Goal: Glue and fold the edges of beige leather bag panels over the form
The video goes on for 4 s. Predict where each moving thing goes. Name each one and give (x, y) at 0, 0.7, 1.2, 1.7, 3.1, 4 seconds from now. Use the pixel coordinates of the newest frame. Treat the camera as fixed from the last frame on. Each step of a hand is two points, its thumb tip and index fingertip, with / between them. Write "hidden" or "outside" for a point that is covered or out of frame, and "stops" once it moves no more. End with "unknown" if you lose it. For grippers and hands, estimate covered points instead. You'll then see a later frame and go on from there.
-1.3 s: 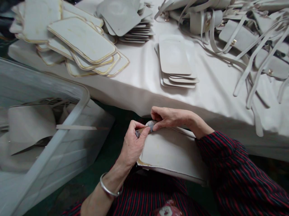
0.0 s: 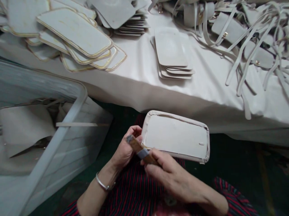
wooden hand tool with tape band: (143, 153) (140, 147) (148, 141) (169, 149) (247, 188) outside
beige leather bag body on form: (176, 137) (177, 136) (179, 135) (179, 135) (185, 140) (181, 136)
left hand: (143, 136)/(141, 130) (142, 143)/(138, 137) (143, 146)/(142, 140) (148, 142)/(145, 142) (164, 139)/(160, 116) (168, 134)/(166, 114)
right hand: (148, 162)/(145, 160) (139, 156)/(140, 170) (147, 149)/(148, 162) (157, 145)/(157, 159) (228, 176)/(218, 172) outside/(265, 144)

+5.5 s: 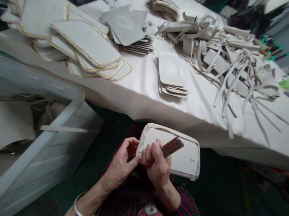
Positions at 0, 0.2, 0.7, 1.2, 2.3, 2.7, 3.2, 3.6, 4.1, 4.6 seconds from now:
wooden hand tool with tape band: (164, 151) (192, 132) (173, 128) (173, 128) (173, 146) (214, 126) (217, 134) (202, 119) (175, 116) (172, 82)
beige leather bag body on form: (171, 150) (164, 150) (166, 153) (166, 153) (169, 151) (169, 151) (169, 151) (169, 150) (170, 153) (174, 148)
left hand: (142, 154)/(139, 144) (150, 138)/(151, 131) (162, 127)/(159, 129) (162, 126)/(159, 127) (155, 140)/(162, 133) (158, 140)/(167, 130) (161, 139)/(169, 131) (156, 122)/(156, 122) (158, 126)/(157, 127) (161, 87)/(165, 85)
right hand: (166, 139)/(163, 155) (178, 129)/(178, 136) (172, 131)/(172, 134) (172, 130)/(172, 134) (177, 143)/(171, 138) (201, 114)/(200, 129) (204, 121)/(204, 135) (197, 110)/(196, 126) (166, 111)/(168, 124) (171, 83)/(173, 83)

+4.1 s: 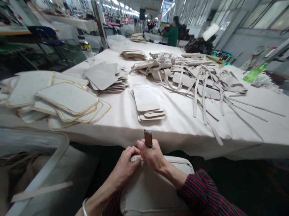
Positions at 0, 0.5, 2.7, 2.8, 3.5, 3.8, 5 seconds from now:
wooden hand tool with tape band: (149, 144) (146, 109) (220, 175) (209, 159) (144, 149) (189, 185) (200, 165)
beige leather bag body on form: (156, 187) (160, 178) stops
beige leather panel with oval patches: (146, 98) (145, 96) outside outside outside (152, 205) (158, 185)
left hand: (140, 156)/(140, 157) (135, 118)/(138, 115) (115, 203)/(109, 204) (114, 205)/(108, 206) outside (122, 181)/(123, 180) (133, 162)/(131, 157)
right hand: (137, 142)/(144, 154) (145, 110)/(147, 109) (209, 161)/(211, 182) (196, 148)/(199, 167) (135, 153)/(142, 164) (184, 205)/(182, 199) (188, 164)/(187, 160)

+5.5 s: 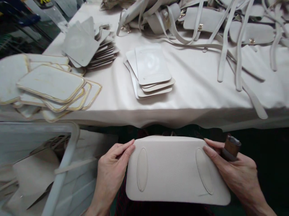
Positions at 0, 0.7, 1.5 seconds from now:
wooden hand tool with tape band: (229, 152) (224, 150) (197, 172)
beige leather bag body on form: (165, 137) (169, 162) (175, 202)
left hand: (136, 146)/(135, 141) (148, 156)/(143, 137) (164, 164)/(146, 140)
right hand: (207, 149)/(207, 143) (213, 147)/(205, 141) (185, 171)/(188, 148)

